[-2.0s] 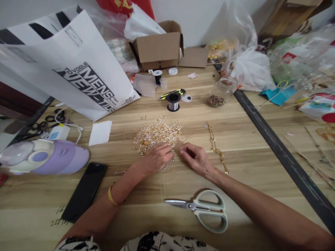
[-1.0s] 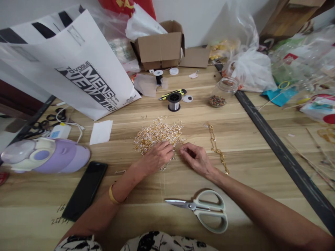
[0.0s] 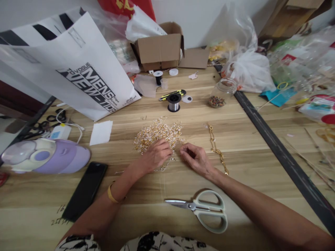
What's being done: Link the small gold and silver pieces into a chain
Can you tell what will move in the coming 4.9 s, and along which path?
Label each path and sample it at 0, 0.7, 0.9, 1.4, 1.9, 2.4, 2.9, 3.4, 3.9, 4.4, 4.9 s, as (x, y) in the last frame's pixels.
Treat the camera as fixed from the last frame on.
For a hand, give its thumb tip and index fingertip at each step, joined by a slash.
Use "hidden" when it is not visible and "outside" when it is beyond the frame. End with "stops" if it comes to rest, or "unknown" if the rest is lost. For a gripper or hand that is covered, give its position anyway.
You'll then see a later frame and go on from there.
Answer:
left hand: (172, 156)/(170, 157) (171, 155)/(168, 158) (172, 156)/(170, 158) (175, 160)/(172, 161) (175, 160)/(172, 162) (174, 158)/(173, 160) (175, 161)/(174, 163) (176, 159)/(173, 161) (175, 161)/(172, 163) (175, 158)/(172, 160) (174, 157)/(173, 159)

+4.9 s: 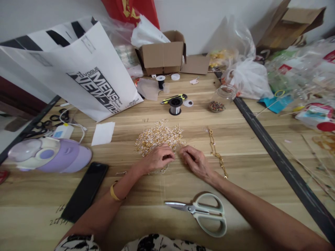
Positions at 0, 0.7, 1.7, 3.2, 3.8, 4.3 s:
right hand: (184, 154)/(180, 156) (178, 160)/(176, 160) (180, 156)/(178, 159) (179, 158)/(179, 159) (179, 157)/(180, 161) (180, 156)/(180, 160)

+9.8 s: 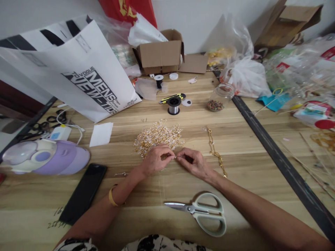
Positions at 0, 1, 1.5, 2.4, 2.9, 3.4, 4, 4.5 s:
left hand: (174, 156)/(174, 159) (174, 156)/(174, 159) (172, 156)/(172, 159) (178, 163)/(178, 160) (176, 160)/(175, 163) (175, 158)/(175, 161) (179, 160)/(178, 165) (172, 156)/(172, 159)
right hand: (178, 159)/(177, 160) (178, 159)/(176, 160) (182, 154)/(178, 157) (183, 157)/(178, 150) (186, 155)/(186, 142) (180, 155)/(178, 153) (180, 157)/(179, 159) (185, 149)/(186, 154)

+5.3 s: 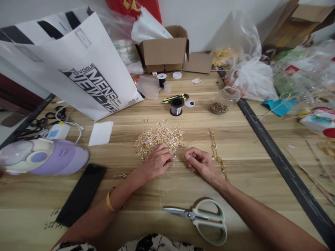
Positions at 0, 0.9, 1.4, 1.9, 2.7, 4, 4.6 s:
left hand: (173, 161)/(171, 165) (170, 156)/(171, 157) (170, 155)/(172, 156) (169, 157)/(175, 160) (174, 162)/(175, 163) stops

